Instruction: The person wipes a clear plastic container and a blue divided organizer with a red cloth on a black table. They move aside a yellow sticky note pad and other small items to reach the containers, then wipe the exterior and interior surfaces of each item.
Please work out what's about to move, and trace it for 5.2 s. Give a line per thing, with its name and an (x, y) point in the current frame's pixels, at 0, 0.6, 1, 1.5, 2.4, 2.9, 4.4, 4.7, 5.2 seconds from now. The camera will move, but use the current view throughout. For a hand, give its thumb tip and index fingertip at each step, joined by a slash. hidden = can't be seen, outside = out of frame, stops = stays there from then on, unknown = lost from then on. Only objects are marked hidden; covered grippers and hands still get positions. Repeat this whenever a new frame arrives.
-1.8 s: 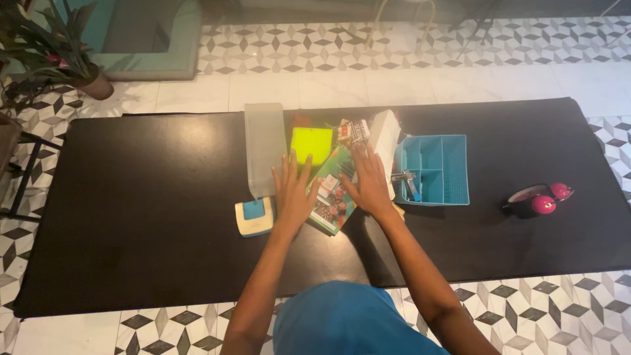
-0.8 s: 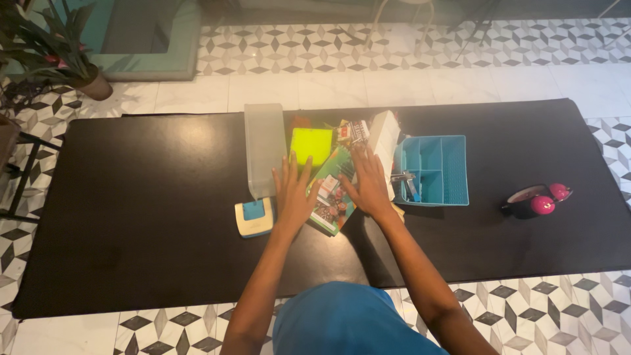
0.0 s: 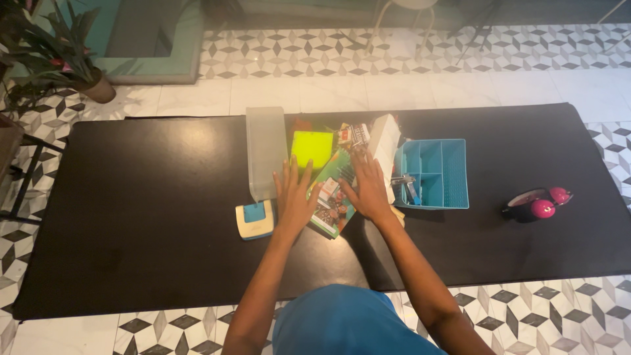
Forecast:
red cloth: (302, 125) (302, 125) (302, 125) (302, 125) (302, 125) (302, 125) (286, 116) (295, 132) (283, 104)
left hand: (321, 184)/(310, 160) (319, 185)/(309, 162) (319, 185)/(308, 161) (319, 187)/(308, 163) (327, 197)/(313, 175) (336, 206)/(320, 185) (291, 165)/(282, 145) (291, 165)/(283, 145) (288, 169)/(280, 149)
right hand: (341, 182)/(353, 152) (341, 183)/(353, 154) (342, 183)/(354, 154) (342, 183)/(354, 156) (346, 189)/(352, 160) (352, 192)/(357, 163) (301, 143)/(298, 130) (300, 151)/(301, 150) (302, 125)/(302, 126)

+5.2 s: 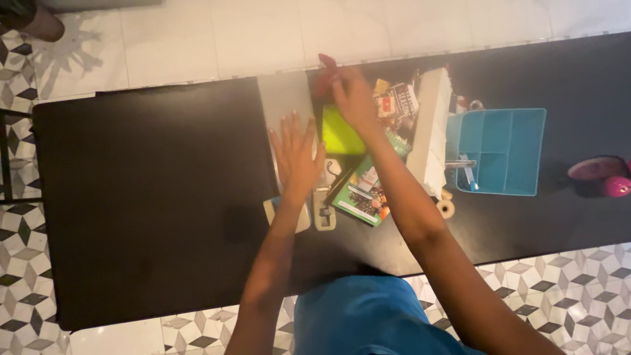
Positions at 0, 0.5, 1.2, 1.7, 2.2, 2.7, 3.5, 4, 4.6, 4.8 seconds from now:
red cloth: (326, 75) (361, 159) (449, 221) (502, 209) (503, 201) (402, 92) (382, 88) (378, 115) (411, 75) (428, 62)
bunch of pens: hidden hidden hidden hidden hidden hidden (424, 84) (424, 84) (441, 86) (407, 99)
small white and red erasers: (385, 103) (385, 103) (385, 103) (385, 103) (385, 103) (385, 103) (362, 106) (357, 125) (365, 127) hidden
left hand: (322, 144)/(310, 117) (319, 139)/(307, 113) (357, 178)/(342, 155) (396, 187)/(377, 166) (379, 191)/(361, 170) (349, 138)/(334, 110) (353, 109)/(347, 109) (349, 133)/(346, 136) (373, 128)/(358, 102) (375, 124)/(367, 96)
right hand: (336, 80)/(333, 78) (351, 158)/(356, 147) (426, 195)/(426, 184) (474, 188)/(476, 175) (471, 176)/(467, 157) (394, 73)/(395, 69) (362, 117)/(369, 102) (367, 140)/(367, 130) (405, 93)/(404, 70) (408, 77)/(413, 62)

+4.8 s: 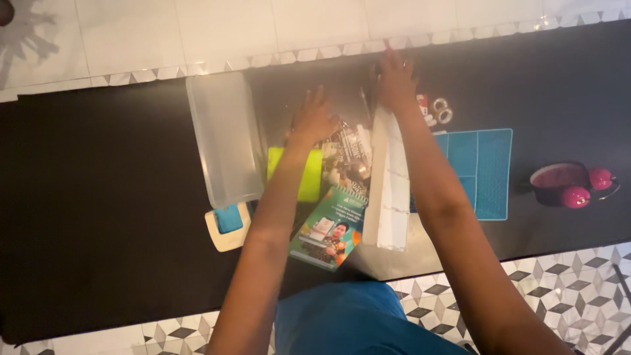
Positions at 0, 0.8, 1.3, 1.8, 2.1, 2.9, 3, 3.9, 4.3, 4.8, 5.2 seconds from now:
red cloth: (386, 57) (375, 79) (390, 80) (351, 112) (353, 106) (334, 129) (335, 132) (335, 140) (330, 160) (280, 242) (364, 198)
clear plastic container: (225, 138) (225, 138) (225, 138) (225, 138) (225, 138) (225, 138) (225, 138) (249, 134) (208, 126) (308, 148) (343, 171)
neon yellow square pad: (295, 174) (295, 174) (295, 174) (295, 174) (295, 174) (310, 209) (312, 213) (293, 240) stops
long white organizer: (388, 177) (388, 177) (393, 186) (400, 197) (405, 206) (429, 331) stops
book with brown and white cover: (347, 158) (347, 158) (347, 158) (352, 171) (353, 177) (364, 190) (366, 192) (370, 227) stops
bunch of pens: (373, 94) (349, 114) (350, 116) (337, 125) (339, 131) hidden hidden hidden hidden hidden hidden
small white and red erasers: hidden hidden hidden hidden (316, 140) (297, 159) (299, 161) (281, 182) stops
left hand: (339, 120)/(332, 90) (332, 117)/(331, 111) (331, 122)/(331, 109) (326, 129)/(321, 122) (317, 130)/(314, 121) (302, 148)/(295, 136) (306, 151)/(297, 136) (234, 186)/(233, 183) (190, 195)/(197, 188) (257, 227)/(266, 218) (294, 232)/(300, 225)
right hand: (373, 71)/(379, 54) (379, 84)/(378, 65) (387, 87)/(388, 65) (351, 119)/(345, 114) (357, 121)/(348, 108) (323, 142)/(320, 133) (320, 142)/(322, 133) (334, 148)/(336, 132) (350, 155)/(334, 136) (302, 267)/(276, 262) (353, 233)/(350, 209)

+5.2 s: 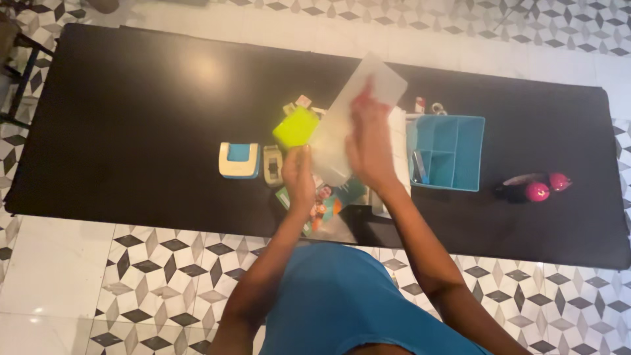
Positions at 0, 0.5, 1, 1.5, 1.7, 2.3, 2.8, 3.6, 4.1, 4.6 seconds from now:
red cloth: (365, 101) (396, 110) (396, 107) (378, 114) (375, 120) (428, 85) (438, 105) (415, 96) (406, 105) (384, 126)
clear plastic container: (353, 118) (371, 132) (380, 139) (375, 133) (372, 127) (372, 124) (359, 143) (353, 137) (354, 148) (366, 145)
left hand: (305, 150)/(311, 150) (322, 157)/(328, 161) (327, 157)/(332, 161) (323, 148)/(327, 154) (318, 148)/(321, 157) (320, 141)/(323, 149) (308, 134)/(310, 150) (305, 121)/(307, 140) (315, 128)/(314, 144) (361, 133)/(346, 133)
right hand: (352, 141)/(353, 108) (369, 145)/(382, 114) (370, 143)/(380, 113) (370, 152)/(371, 123) (368, 160)/(368, 134) (397, 108)/(419, 79) (399, 125)/(424, 97) (385, 125)/(400, 95) (382, 129)/(391, 115) (365, 129)/(381, 132)

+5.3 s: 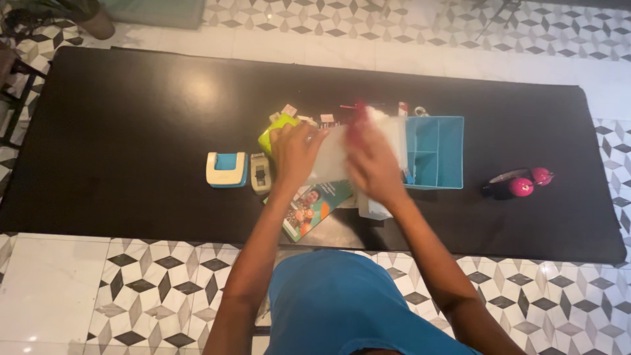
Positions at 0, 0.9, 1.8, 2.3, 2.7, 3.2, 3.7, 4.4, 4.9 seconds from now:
red cloth: (356, 124) (380, 116) (362, 113) (385, 95) (401, 93) (339, 124) (297, 129) (336, 97) (333, 104)
clear plastic container: (343, 150) (351, 139) (357, 111) (356, 134) (349, 138) (348, 132) (337, 119) (331, 93) (325, 93)
left hand: (327, 132)/(316, 135) (313, 137)/(314, 138) (299, 128)/(312, 129) (305, 136)/(319, 141) (307, 137)/(311, 139) (299, 128)/(306, 138) (286, 128)/(289, 120) (274, 112)/(294, 110) (281, 119)/(293, 113)
right hand: (347, 163)/(346, 144) (354, 152)/(364, 123) (348, 157)/(349, 141) (354, 136)/(367, 105) (365, 127)/(379, 95) (330, 165)/(328, 136) (300, 172)/(296, 154) (314, 129)/(325, 98) (306, 142)/(313, 115)

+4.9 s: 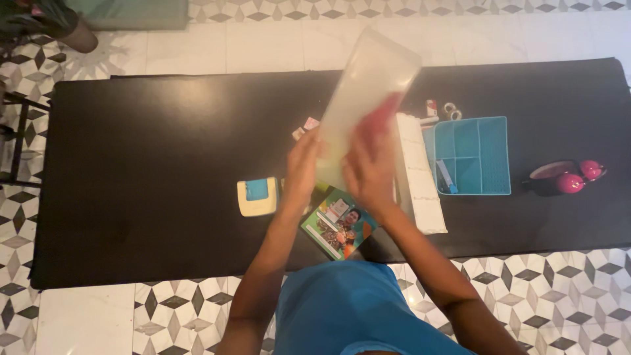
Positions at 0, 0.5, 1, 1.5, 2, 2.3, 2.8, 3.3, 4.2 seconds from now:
red cloth: (376, 121) (363, 133) (345, 135) (385, 68) (385, 80) (390, 104) (366, 122) (383, 126) (323, 150)
clear plastic container: (363, 106) (354, 90) (352, 99) (346, 121) (333, 143) (342, 152) (328, 154) (335, 140) (347, 136)
left hand: (317, 139)/(326, 129) (320, 137)/(327, 125) (315, 145)/(319, 136) (309, 150)/(314, 153) (296, 140)/(292, 154) (300, 140)/(292, 152) (340, 136)/(335, 132) (300, 121)/(310, 121) (300, 118)/(312, 120)
right hand: (348, 163)/(356, 135) (339, 173)/(343, 148) (326, 179)/(324, 151) (354, 126)/(358, 90) (370, 124)/(372, 81) (375, 115)/(374, 90) (354, 126)/(360, 107) (364, 155)/(382, 114) (325, 192)/(313, 167)

